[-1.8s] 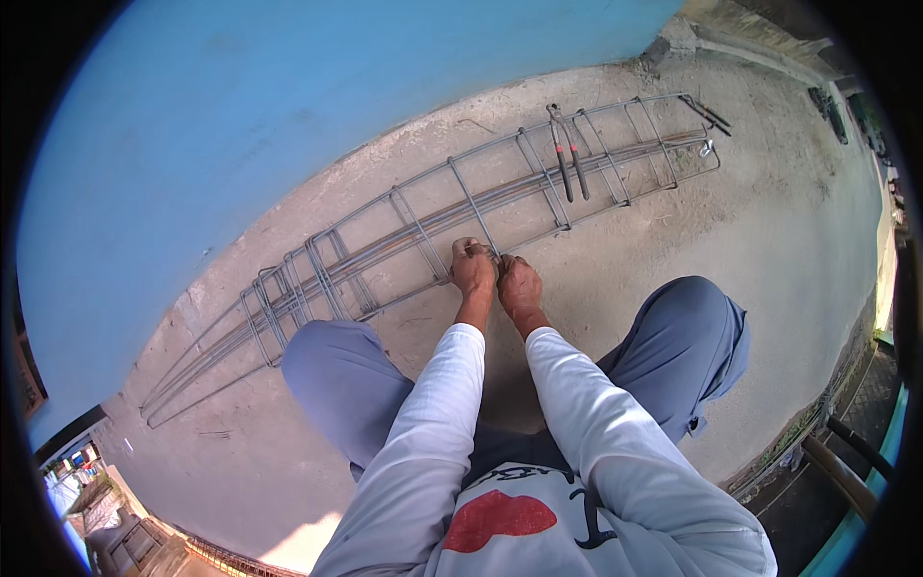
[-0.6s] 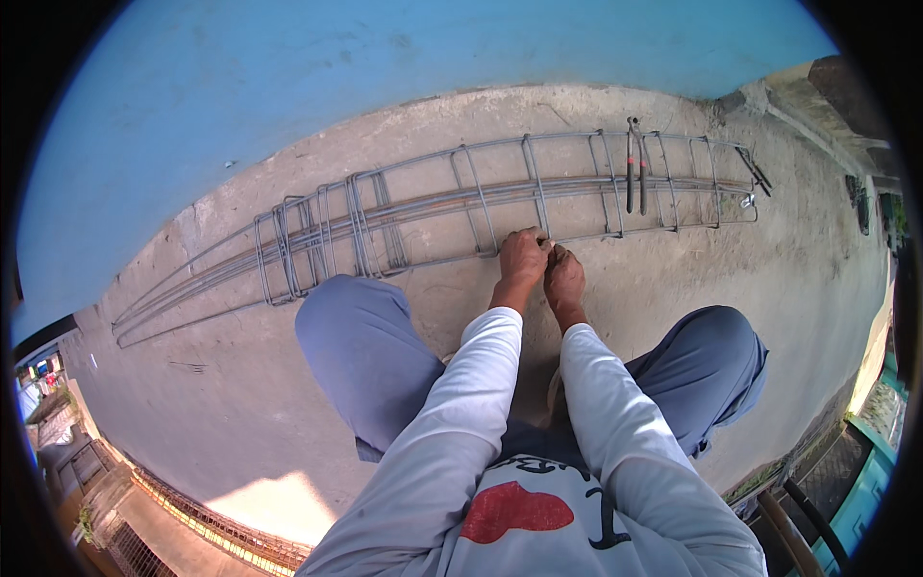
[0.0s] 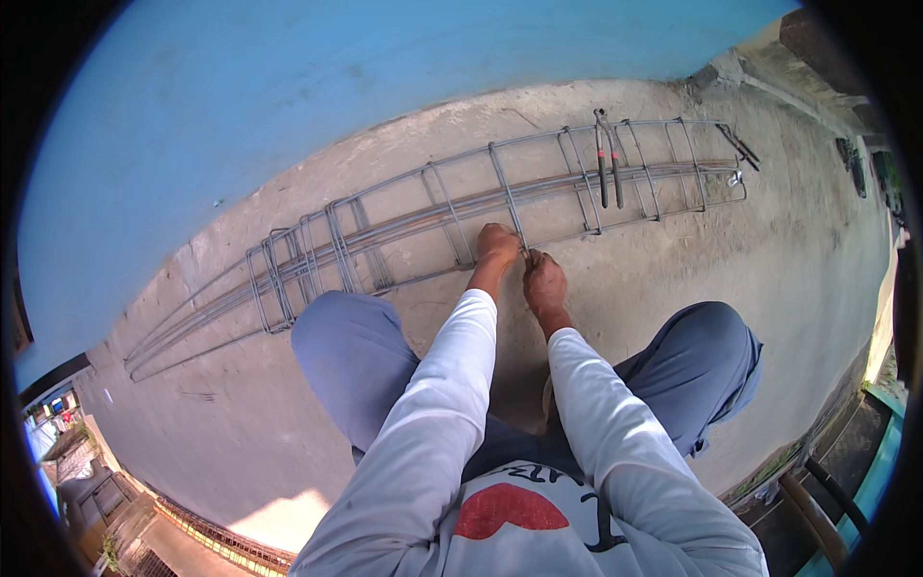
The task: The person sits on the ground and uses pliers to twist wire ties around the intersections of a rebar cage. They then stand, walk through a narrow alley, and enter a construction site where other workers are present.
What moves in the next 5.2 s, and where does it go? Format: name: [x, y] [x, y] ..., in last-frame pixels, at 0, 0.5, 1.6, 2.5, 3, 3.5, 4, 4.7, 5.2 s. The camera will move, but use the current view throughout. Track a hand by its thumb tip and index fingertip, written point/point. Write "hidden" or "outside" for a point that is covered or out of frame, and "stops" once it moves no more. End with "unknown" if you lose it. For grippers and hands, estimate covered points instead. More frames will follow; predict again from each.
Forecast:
pliers with red and black handles: [607, 156] [607, 156] [607, 156] [616, 148] [605, 148] [615, 139] [570, 236] [562, 261] [561, 290]
thin tie wire: [524, 255] [530, 259] [531, 244] [572, 258] [562, 259] [562, 261] [544, 256] [548, 266] hidden
left hand: [520, 235]/[513, 238] [528, 259]/[527, 250] [532, 255]/[518, 237] [531, 254]/[527, 239] [526, 239]/[517, 240] [536, 246]/[525, 241] [516, 246]/[516, 242] [556, 270]/[556, 263] [545, 246]/[562, 252]
right hand: [529, 256]/[532, 260] [527, 260]/[529, 258] [539, 232]/[541, 232] [599, 183]/[612, 175] [601, 171]/[623, 136] [604, 156]/[614, 153] [597, 255]/[578, 231] [580, 279]/[570, 247] [564, 290]/[567, 301]

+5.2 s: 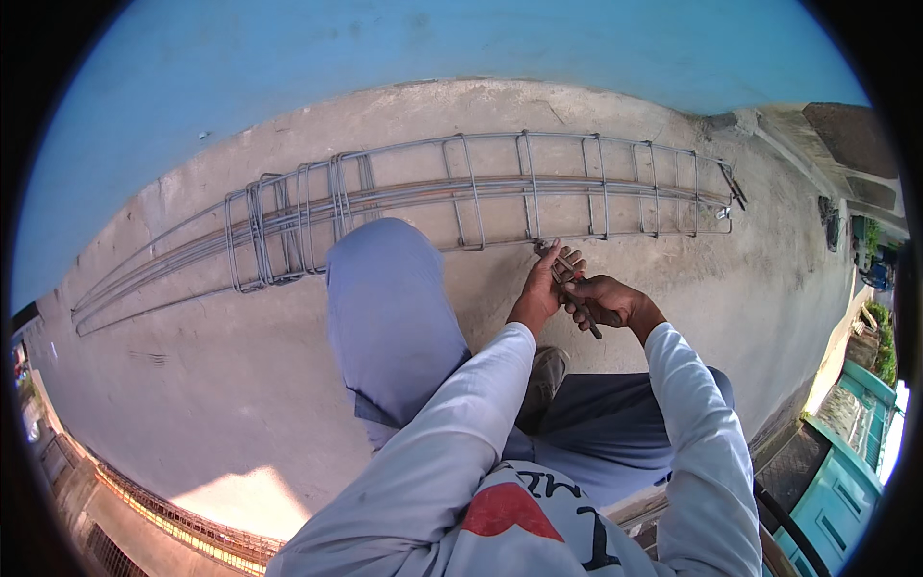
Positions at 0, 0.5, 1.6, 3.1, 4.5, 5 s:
pliers with red and black handles: [568, 287] [568, 277] [592, 255] [580, 292] stops
left hand: [553, 241]/[565, 250] [571, 243]/[570, 255] [572, 228]/[573, 237] [568, 245]/[572, 259] [524, 238]/[571, 254] [532, 236]/[572, 255]
right hand: [570, 287]/[569, 298] [582, 320]/[597, 282] [623, 269]/[631, 256] [592, 284]/[607, 292] [601, 280]/[596, 275] [599, 300]/[596, 296]

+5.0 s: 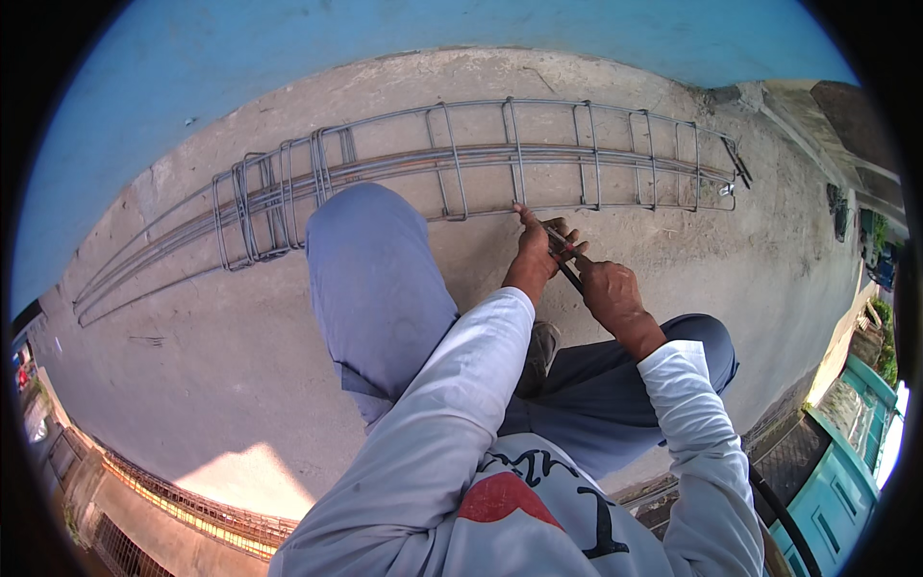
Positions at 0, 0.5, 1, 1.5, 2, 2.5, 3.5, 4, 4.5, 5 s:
pliers with red and black handles: [565, 255] [557, 254] [558, 256] [561, 252] [561, 261] [554, 266] [560, 244] [571, 158] [604, 123] [755, 160]
thin tie wire: hidden hidden hidden hidden hidden hidden hidden [557, 76] [588, 113] [615, 150]
left hand: [518, 205]/[562, 224] [544, 208]/[554, 230] [554, 210]/[557, 228] [555, 211]/[559, 226] [559, 216]/[559, 230] [556, 216]/[554, 229] [555, 200]/[560, 214] [574, 138]/[575, 141] [556, 147]/[557, 113] [552, 143]/[551, 146]
right hand: [588, 272]/[585, 268] [573, 282]/[580, 267] [553, 284]/[556, 294] [560, 276]/[578, 269] [559, 287]/[562, 279] [549, 284]/[551, 289] [557, 257]/[546, 272] [590, 202]/[577, 209] [601, 173]/[579, 184] [711, 169]/[694, 165]

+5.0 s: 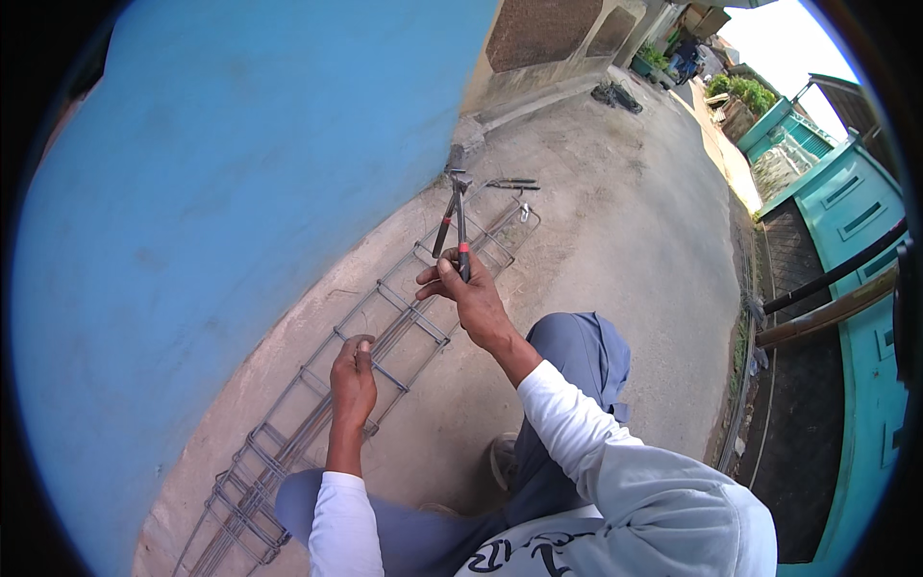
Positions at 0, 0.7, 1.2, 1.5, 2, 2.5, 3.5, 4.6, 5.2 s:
pliers with red and black handles: [456, 224] [396, 338] stops
thin tie wire: [394, 317] [377, 298] [349, 310] [345, 298] [307, 281] [373, 190] [264, 275] [293, 287] [363, 326]
rectangular steel stirrup: [316, 382] [316, 382] [316, 382] [316, 382] [316, 382] [316, 382] [316, 382] [323, 400] [311, 406]
left hand: [364, 348]/[369, 347] [348, 324]/[360, 328] [350, 325]/[364, 330] [355, 323]/[370, 325] [324, 321]/[344, 317] [283, 337]/[291, 334] [340, 370]/[337, 370] [331, 401]/[324, 403] [317, 416]/[315, 415]
right hand: [443, 264]/[437, 271] [416, 284]/[424, 281] [349, 291]/[340, 305] [335, 274]/[328, 284] [298, 270]/[291, 276] [384, 190]/[390, 193] [281, 273]/[282, 280] [306, 290]/[304, 298] [359, 326]/[360, 330]

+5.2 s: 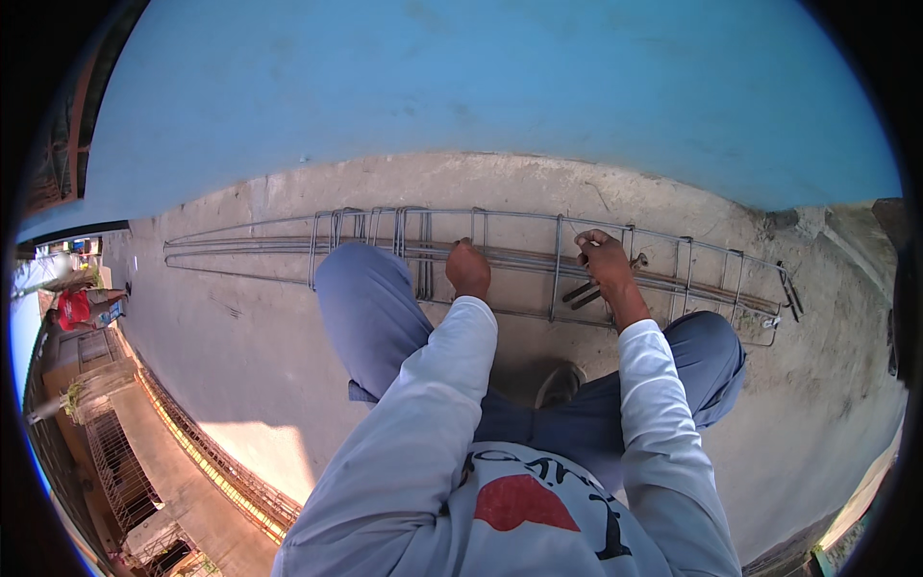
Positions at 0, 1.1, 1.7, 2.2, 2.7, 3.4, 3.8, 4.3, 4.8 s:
left hand: [471, 250]/[471, 248] [491, 215]/[487, 211] [492, 215]/[484, 208] [479, 206]/[475, 205] [473, 219]/[473, 215] [482, 214]/[483, 211] [485, 215]/[485, 211] [488, 218]/[485, 212] [497, 216]/[492, 210]
right hand: [578, 238]/[575, 239] [507, 257]/[505, 257] [503, 248]/[501, 248] [472, 245]/[476, 247] [467, 251]/[473, 252] [478, 253]/[481, 250] [483, 251]/[487, 249] [487, 243]/[484, 246] [496, 251]/[490, 251]

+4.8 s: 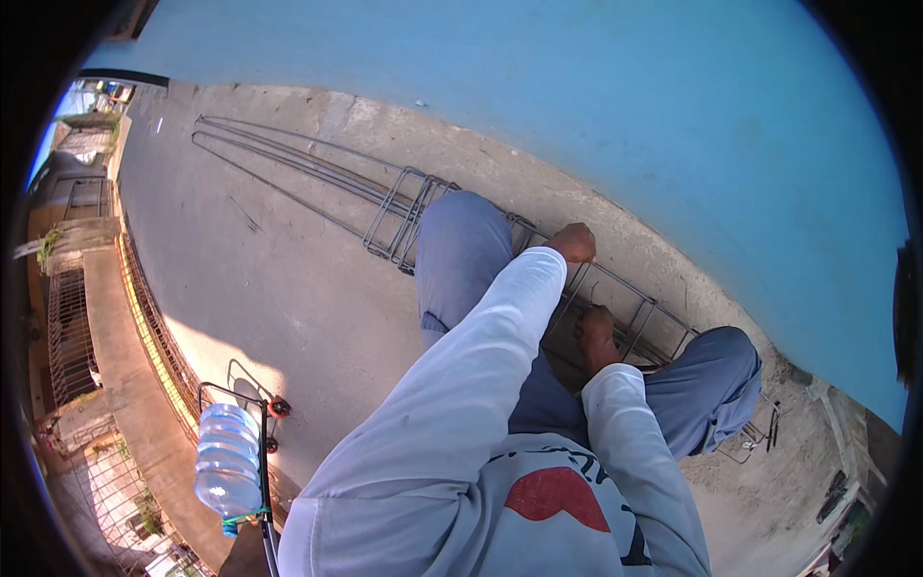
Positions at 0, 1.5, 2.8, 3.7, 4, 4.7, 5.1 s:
rectangular steel stirrup: [573, 293] [578, 304] [584, 315] [584, 315] [584, 315] [584, 315] hidden
left hand: [592, 263]/[588, 253] [589, 261]/[593, 253] [585, 256]/[582, 262] [585, 269]/[582, 275] [580, 264]/[577, 270] [584, 268]/[590, 260] [589, 264]/[584, 248]
right hand: [584, 300]/[578, 298] [586, 263]/[580, 270] [579, 267]/[582, 275] [592, 272]/[594, 278] [588, 266]/[588, 272] [589, 270]/[589, 277] [591, 270]/[587, 280]

